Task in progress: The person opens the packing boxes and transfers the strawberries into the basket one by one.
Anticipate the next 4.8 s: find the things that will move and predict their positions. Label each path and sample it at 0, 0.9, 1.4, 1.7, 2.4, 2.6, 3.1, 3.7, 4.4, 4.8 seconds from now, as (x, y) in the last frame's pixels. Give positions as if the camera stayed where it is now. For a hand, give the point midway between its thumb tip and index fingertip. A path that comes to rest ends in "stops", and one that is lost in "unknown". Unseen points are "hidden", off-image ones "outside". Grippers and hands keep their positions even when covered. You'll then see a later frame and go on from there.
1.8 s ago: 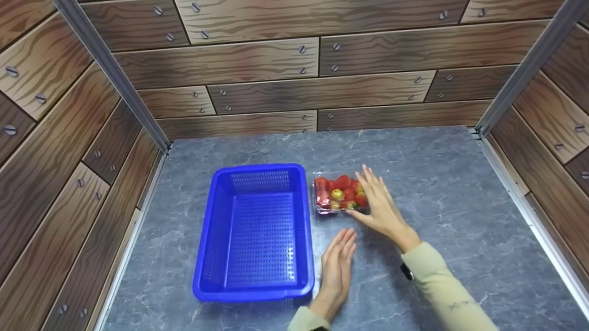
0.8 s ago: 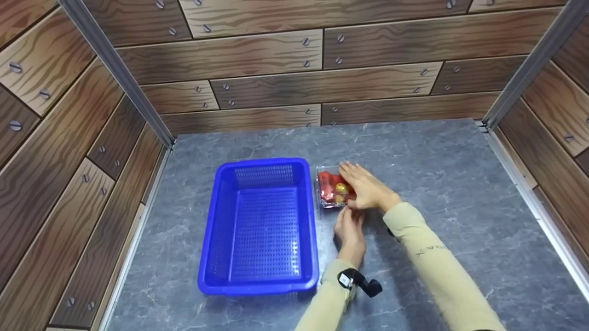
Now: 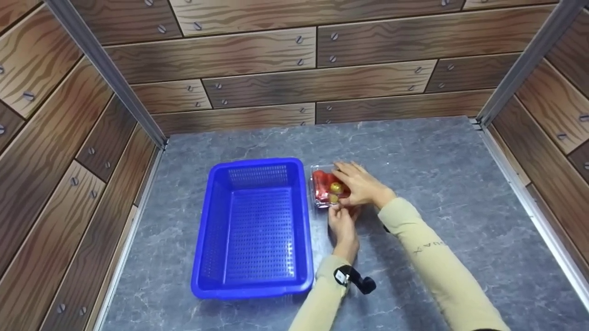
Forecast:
right hand: (345, 189) (341, 189) (339, 190) (339, 192) (339, 188) (338, 188) (338, 189) (338, 188) (338, 182) (340, 173)

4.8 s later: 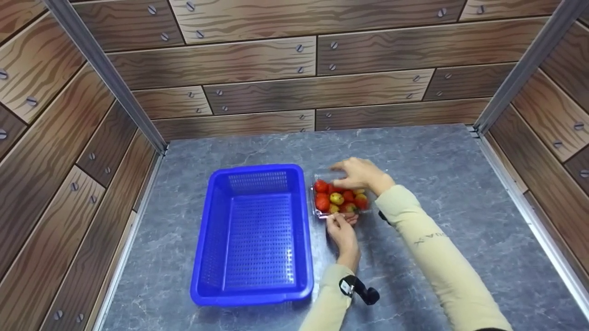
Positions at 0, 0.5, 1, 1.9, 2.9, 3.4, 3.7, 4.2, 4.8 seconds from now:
clear plastic clamshell box of strawberries: (340, 198) (342, 204) (343, 212) stops
left hand: (347, 217) (349, 228) (349, 237) (355, 246) unknown
right hand: (339, 180) (368, 161) (370, 182) (381, 191) (397, 215) (360, 233) (319, 250) (316, 254) (338, 224)

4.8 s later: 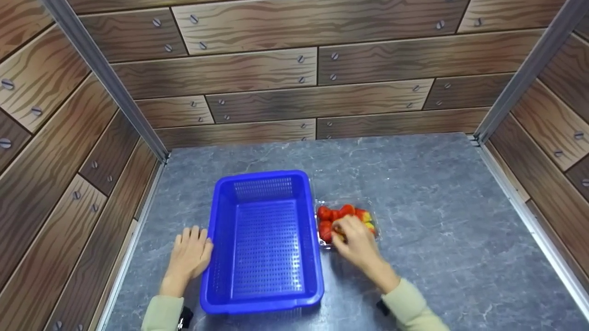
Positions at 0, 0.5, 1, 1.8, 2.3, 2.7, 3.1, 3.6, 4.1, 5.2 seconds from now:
pointed red strawberry with yellow top: (347, 211) (347, 211) (347, 211) (344, 217) (343, 218) (342, 215) (341, 210) (332, 192) (298, 185) (248, 210)
right hand: (340, 234) (353, 210) (352, 218) (351, 220) (351, 222) (349, 217) (347, 212) (339, 195) (305, 189) (259, 214)

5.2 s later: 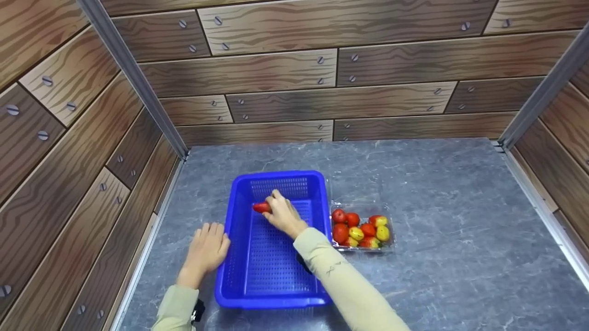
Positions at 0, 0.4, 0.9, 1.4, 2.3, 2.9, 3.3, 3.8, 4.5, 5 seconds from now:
right hand: (274, 213) (277, 221) (281, 222) (283, 213) (313, 188) (344, 195) (356, 206) (351, 226) (348, 237) (350, 234)

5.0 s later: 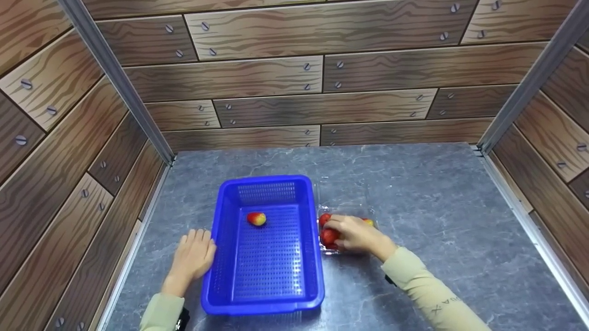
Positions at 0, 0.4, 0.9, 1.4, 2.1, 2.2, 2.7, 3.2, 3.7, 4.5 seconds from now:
round red strawberry: (329, 236) (330, 234) (330, 223) (324, 211) (295, 198) (289, 197) (270, 201) (264, 202) (272, 214) (269, 219)
right hand: (337, 238) (338, 235) (338, 226) (331, 215) (305, 203) (299, 201) (282, 206) (277, 209) (284, 218) (283, 224)

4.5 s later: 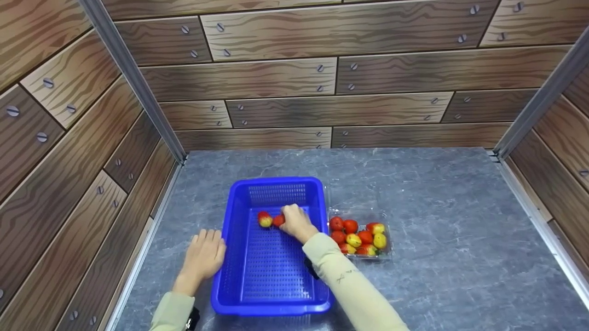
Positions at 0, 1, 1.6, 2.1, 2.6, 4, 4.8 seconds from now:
right hand: (293, 226) (293, 222) (296, 206) (317, 193) (345, 200) (347, 226) (348, 228)

